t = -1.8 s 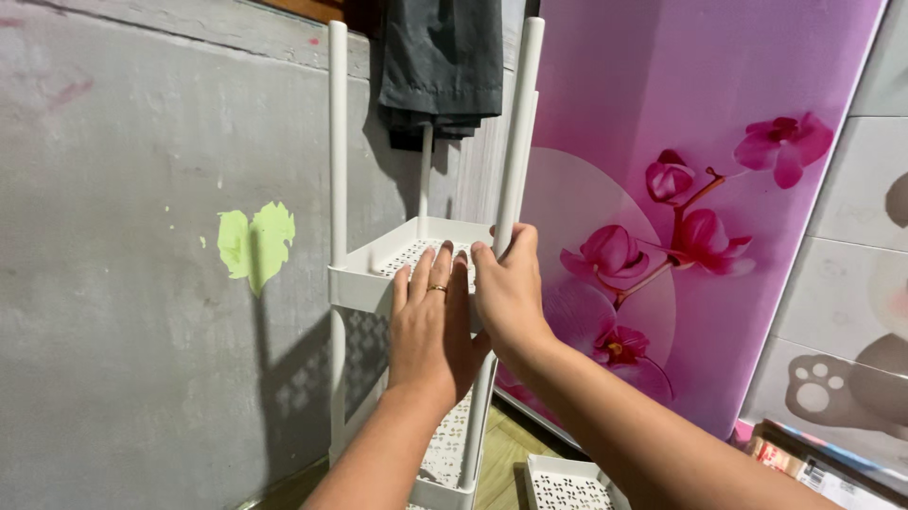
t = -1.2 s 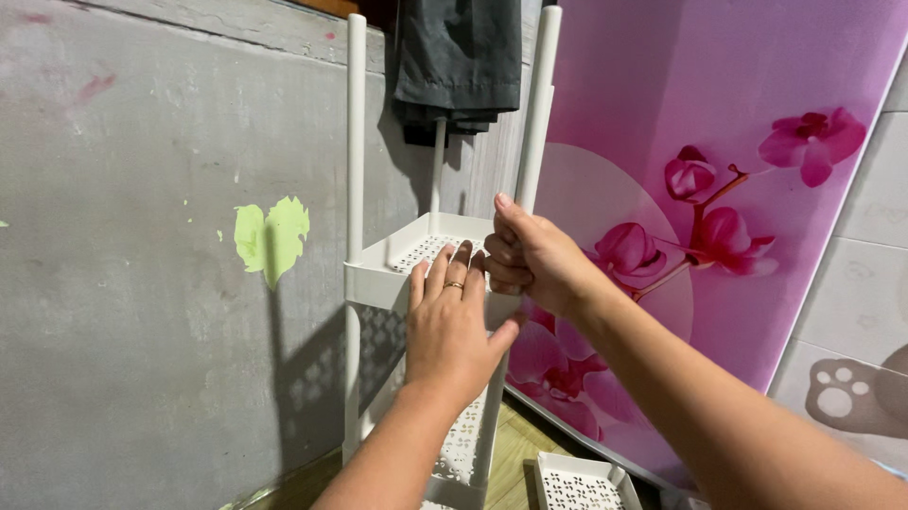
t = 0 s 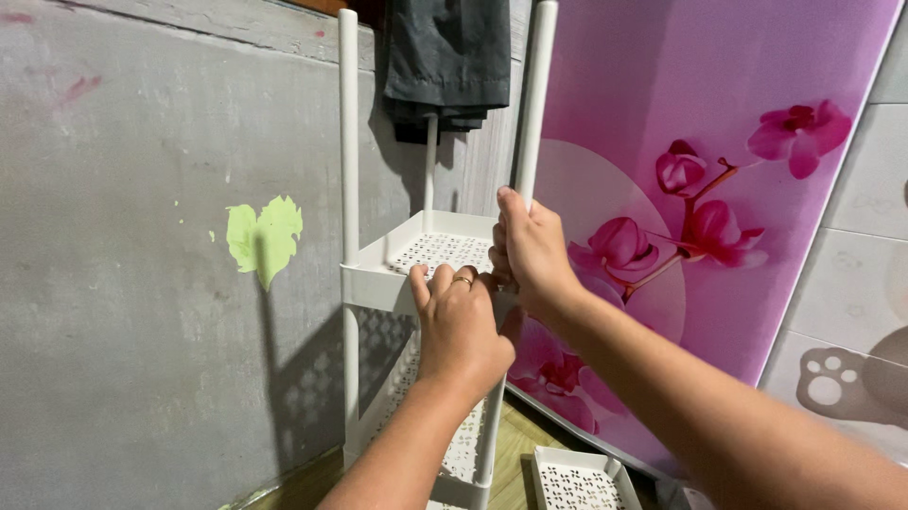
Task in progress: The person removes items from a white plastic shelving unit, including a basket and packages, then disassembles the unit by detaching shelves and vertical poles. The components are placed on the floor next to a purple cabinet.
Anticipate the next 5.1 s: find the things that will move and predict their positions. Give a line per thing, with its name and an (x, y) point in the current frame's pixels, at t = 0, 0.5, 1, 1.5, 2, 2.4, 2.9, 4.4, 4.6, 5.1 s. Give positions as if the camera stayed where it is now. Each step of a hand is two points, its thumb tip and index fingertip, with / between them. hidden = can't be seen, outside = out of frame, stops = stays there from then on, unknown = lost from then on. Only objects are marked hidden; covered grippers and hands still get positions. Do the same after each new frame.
white plastic shelving unit: (423, 360) (423, 360) (423, 360) (423, 360) (423, 360) (423, 360) (423, 360) (440, 383) (460, 389) (511, 403)
white plastic pole: (531, 142) (535, 151) (531, 155) (554, 134) (643, 233) (674, 441) outside outside outside hidden
white plastic pole: (349, 137) (349, 137) (349, 137) (349, 137) (349, 137) (349, 137) (349, 137) (349, 137) (349, 137) (518, 163)
left hand: (500, 316)/(493, 295) (508, 314)/(489, 297) (514, 326)/(492, 290) (496, 314)/(486, 293) (524, 311)/(497, 281) (616, 404)/(611, 355) outside/(561, 489) (366, 266)/(340, 252) (402, 287)/(365, 251) (491, 313)/(482, 290)
right hand: (504, 193)/(512, 226) (502, 204)/(516, 227) (503, 195)/(522, 226) (517, 210)/(514, 228) (623, 261)/(620, 265) (676, 478)/(666, 472) outside (522, 329)/(493, 295) (557, 317)/(531, 293) (501, 259)/(506, 256)

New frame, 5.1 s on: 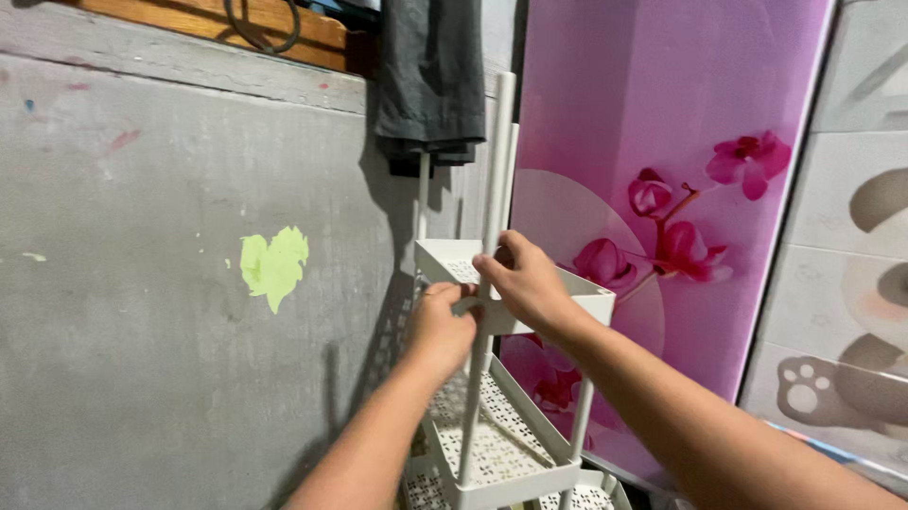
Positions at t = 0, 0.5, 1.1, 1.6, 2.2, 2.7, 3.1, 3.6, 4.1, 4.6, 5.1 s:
left hand: (478, 308)/(471, 290) (498, 332)/(444, 274) (493, 335)/(461, 284) (497, 335)/(453, 287) (495, 333)/(450, 282) (495, 333)/(449, 282) (497, 331)/(449, 285) (495, 332)/(451, 283) (496, 333)/(450, 286) stops
right hand: (483, 260)/(489, 259) (464, 239)/(467, 257) (475, 257)/(474, 252) (467, 252)/(465, 259) (472, 277)/(466, 262) (471, 278)/(468, 270) (474, 294)/(478, 282) (474, 293)/(465, 279) (469, 293)/(465, 280) (475, 239)/(473, 258) (468, 234)/(488, 259)

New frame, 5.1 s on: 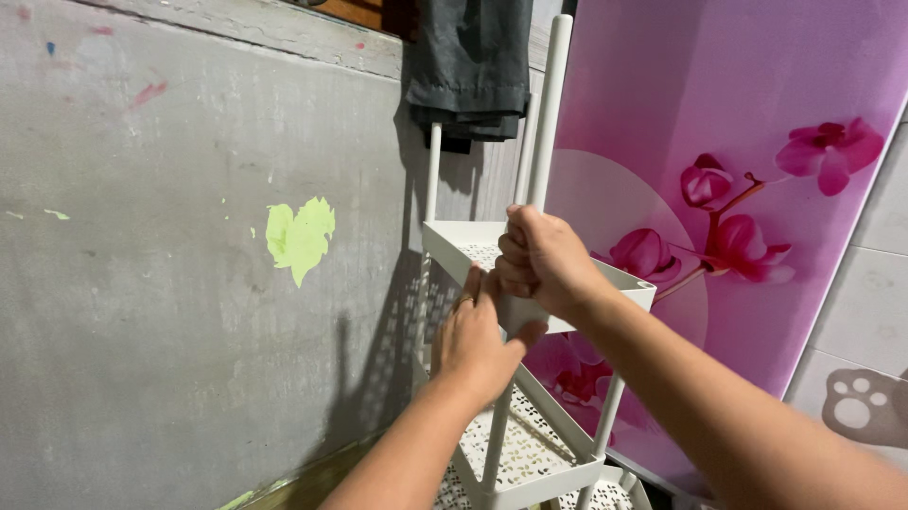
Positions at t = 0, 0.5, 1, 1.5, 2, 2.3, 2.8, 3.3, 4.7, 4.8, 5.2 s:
white plastic shelving unit: (522, 382) (522, 382) (522, 382) (522, 382) (522, 382) (522, 382) (514, 391) (513, 396) (506, 383) (508, 388) (484, 386)
white plastic pole: (541, 156) (556, 153) (545, 155) (559, 153) (546, 144) (607, 173) (721, 428) outside outside stops
left hand: (537, 329)/(488, 275) (531, 333)/(497, 267) (535, 335)/(489, 281) (537, 329)/(500, 271) (536, 324)/(502, 271) (534, 321)/(490, 264) (526, 394)/(493, 390) (515, 410)/(505, 459) (553, 440)/(520, 444) (509, 461)/(486, 439) (467, 455)/(486, 450)
right hand: (513, 212)/(535, 242) (526, 225)/(528, 231) (519, 201)/(535, 242) (522, 220)/(525, 237) (507, 199)/(520, 224) (574, 218)/(572, 222) (704, 445)/(712, 433) outside (559, 451)/(556, 457) (560, 456)/(558, 458) (569, 451)/(569, 452)

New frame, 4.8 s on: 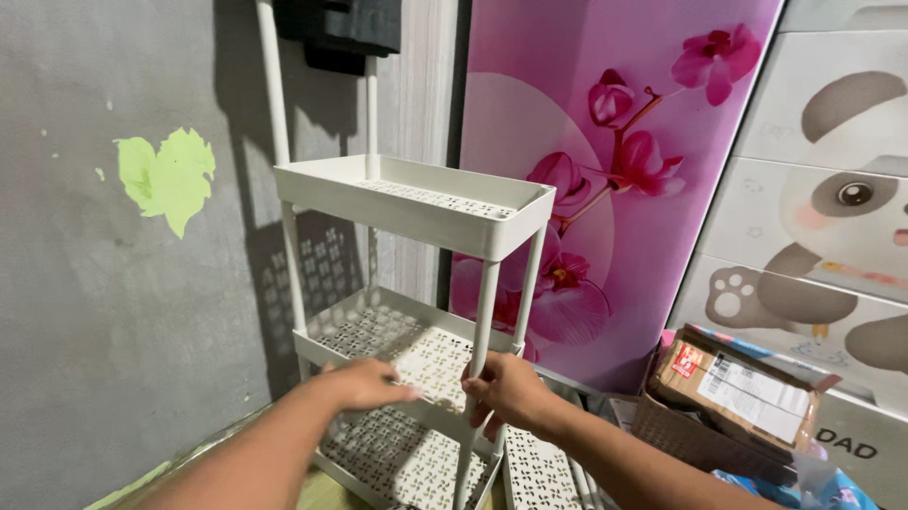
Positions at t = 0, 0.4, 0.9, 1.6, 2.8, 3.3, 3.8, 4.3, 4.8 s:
white plastic shelving unit: (409, 323) (386, 326) (338, 358) (352, 342) (361, 330) (385, 327) (376, 340) (375, 331) (375, 331)
white plastic pole: (271, 71) (271, 71) (271, 71) (271, 71) (271, 71) (382, 44) (396, 56) (390, 58) (375, 53)
left hand: (419, 395)/(397, 377) (376, 398)/(397, 389) (366, 424)/(379, 418) (376, 412)/(390, 411) (273, 218)/(238, 178) (376, 242)/(359, 203) (386, 254)/(369, 215) (400, 255)/(317, 186) (390, 267)/(331, 207)
right hand: (466, 380)/(465, 382) (476, 373)/(478, 374) (476, 354)/(477, 353) (488, 365)/(516, 326) (363, 225)/(394, 161) (360, 131)/(361, 138) (364, 125)/(370, 149) (357, 123)/(362, 146) (324, 116)/(382, 148)

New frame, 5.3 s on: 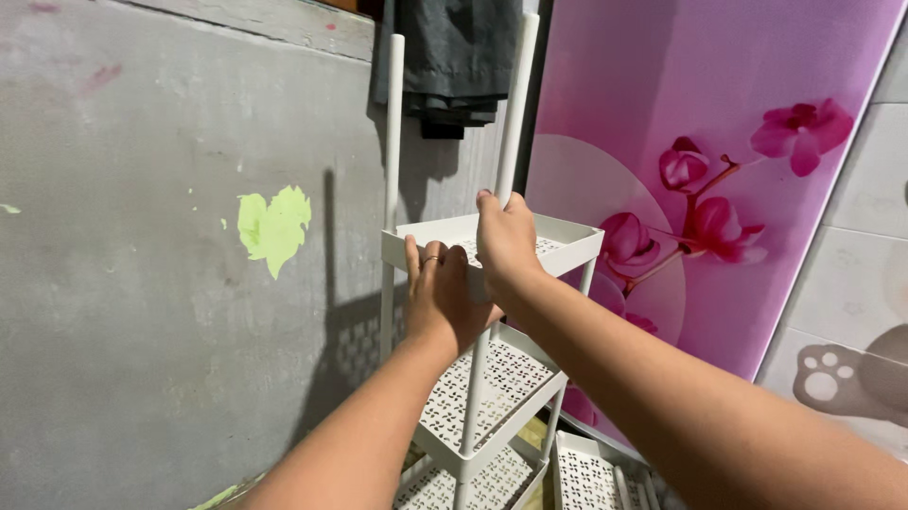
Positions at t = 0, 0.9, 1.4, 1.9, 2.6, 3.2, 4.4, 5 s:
white plastic shelving unit: (480, 363) (480, 363) (480, 363) (480, 363) (480, 363) (503, 362) stops
white plastic pole: (509, 144) (507, 146) (514, 148) (521, 149) (540, 149) (561, 151) (581, 150) (579, 151)
left hand: (510, 307)/(469, 274) (500, 312)/(454, 265) (514, 303)/(464, 255) (511, 316)/(469, 267) (531, 314)/(480, 265) (545, 314)/(499, 272) (552, 317)/(502, 260) (545, 319)/(505, 264)
right hand: (487, 197)/(484, 213) (470, 199)/(503, 222) (491, 192)/(487, 220) (488, 195)/(520, 225) (502, 203)/(526, 226) (527, 196)/(529, 206) (545, 195)/(549, 219) (542, 206)/(538, 217)

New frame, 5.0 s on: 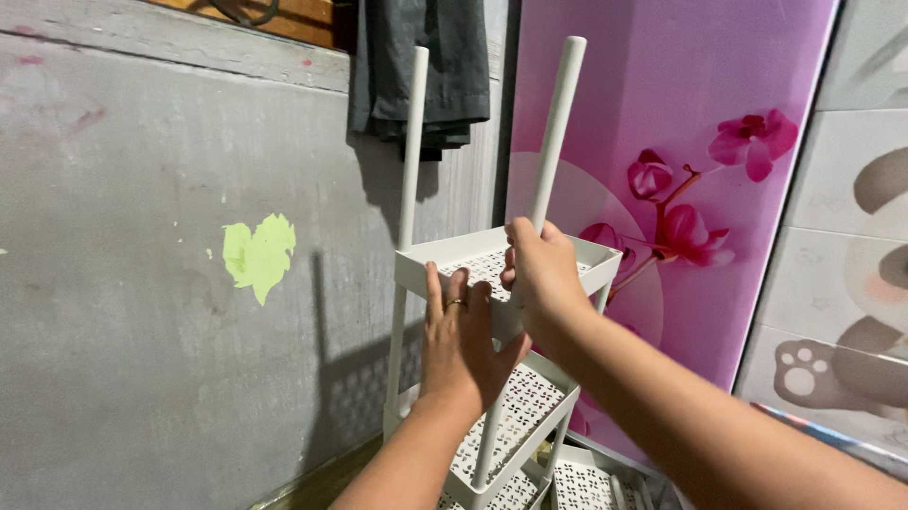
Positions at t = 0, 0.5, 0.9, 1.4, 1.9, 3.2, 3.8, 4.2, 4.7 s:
white plastic pole: (548, 170) (565, 169) (565, 169) (547, 166) (540, 169) (501, 165) (503, 165) (501, 165) (490, 169)
left hand: (525, 337)/(483, 284) (535, 342)/(490, 289) (537, 335)/(491, 285) (532, 329)/(482, 281) (527, 333)/(477, 288) (492, 283)/(456, 273) (506, 222)/(515, 240) (508, 201)/(516, 225) (491, 198)/(503, 225)
right hand: (515, 225)/(512, 235) (532, 197)/(555, 253) (519, 218)/(532, 250) (506, 220)/(536, 247) (511, 227)/(515, 237) (527, 236)/(500, 259) (496, 314)/(496, 276) (496, 319)/(497, 296) (489, 319)/(489, 289)

